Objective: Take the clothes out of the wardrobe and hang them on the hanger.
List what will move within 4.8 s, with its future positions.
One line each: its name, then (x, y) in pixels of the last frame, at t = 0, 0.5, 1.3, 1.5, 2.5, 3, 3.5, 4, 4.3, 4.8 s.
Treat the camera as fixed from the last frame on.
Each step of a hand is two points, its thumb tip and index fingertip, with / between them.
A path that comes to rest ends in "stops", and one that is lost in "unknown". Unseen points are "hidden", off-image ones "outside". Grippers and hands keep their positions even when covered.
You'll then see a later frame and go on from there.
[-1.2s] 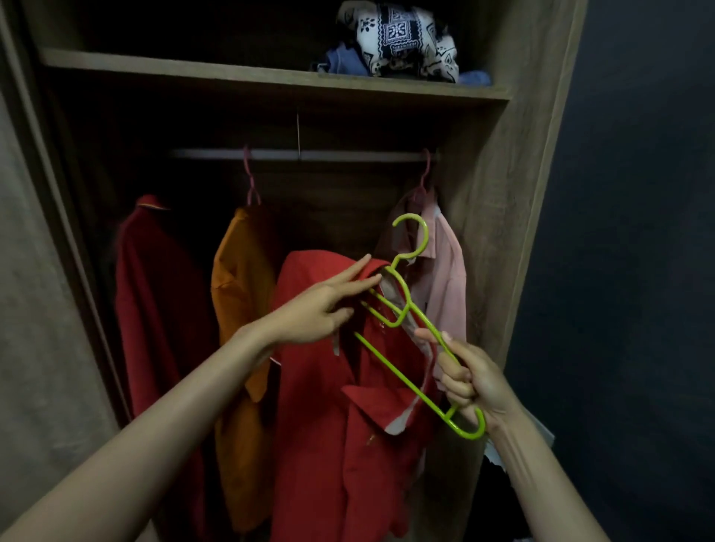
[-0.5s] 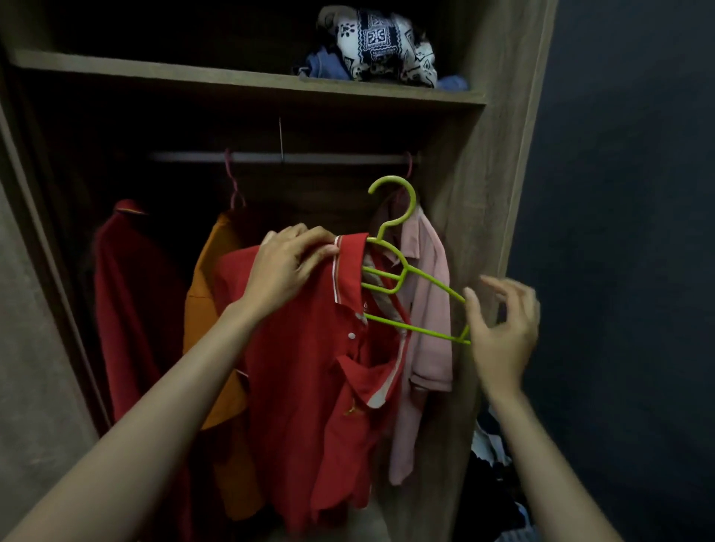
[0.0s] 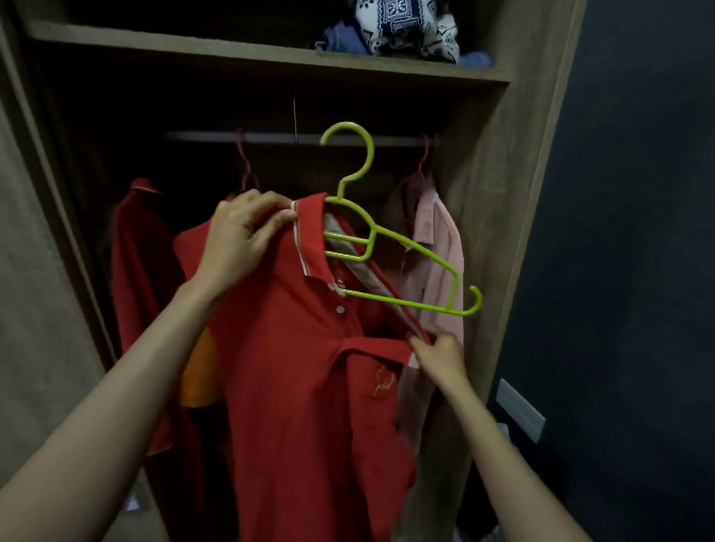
red polo shirt with deer logo: (307, 369) (316, 377) (355, 394) (353, 396) (367, 391) (388, 369) (328, 336) (313, 299) (315, 306) (313, 309)
lime green plastic hanger: (349, 229) (330, 260) (364, 256) (366, 256) (362, 247) (366, 224) (300, 202) (305, 167) (304, 179) (308, 184)
left hand: (292, 213)/(294, 210) (284, 240)/(279, 236) (315, 241)/(318, 239) (287, 231)/(296, 236) (313, 231)/(318, 230) (251, 228)/(253, 213) (110, 228)/(46, 180) (93, 234)/(25, 189) (97, 235)/(29, 190) (85, 232)/(18, 187)
right hand: (410, 339)/(410, 331) (454, 315)/(438, 314) (409, 263)/(421, 283) (435, 253)/(426, 267) (446, 297)/(427, 298) (438, 269)/(428, 263) (333, 238)/(330, 247) (320, 197)/(319, 203) (320, 214)/(318, 221) (306, 240)/(326, 218)

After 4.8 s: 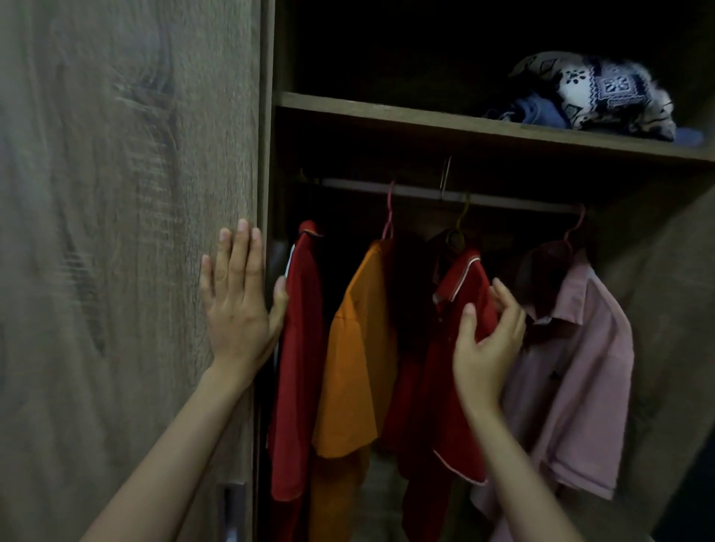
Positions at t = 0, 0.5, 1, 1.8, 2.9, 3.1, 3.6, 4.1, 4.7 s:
wooden sliding wardrobe door: (128, 268) (128, 268) (128, 268) (136, 380) (367, 383) (401, 384) (457, 387) (478, 393) (471, 390)
left hand: (277, 270)/(243, 228) (251, 324)/(222, 282) (235, 396)/(209, 354) (261, 421)/(246, 377) (436, 476)/(458, 435) (464, 476)/(492, 439) (521, 480)/(553, 445) (552, 482)/(584, 449) (556, 488)/(589, 449)
right hand: (473, 309)/(495, 287) (309, 502)/(318, 469) (229, 517)/(262, 498) (276, 517)/(288, 511) (495, 536)/(521, 540) (528, 539)/outside (579, 541)/outside outside outside

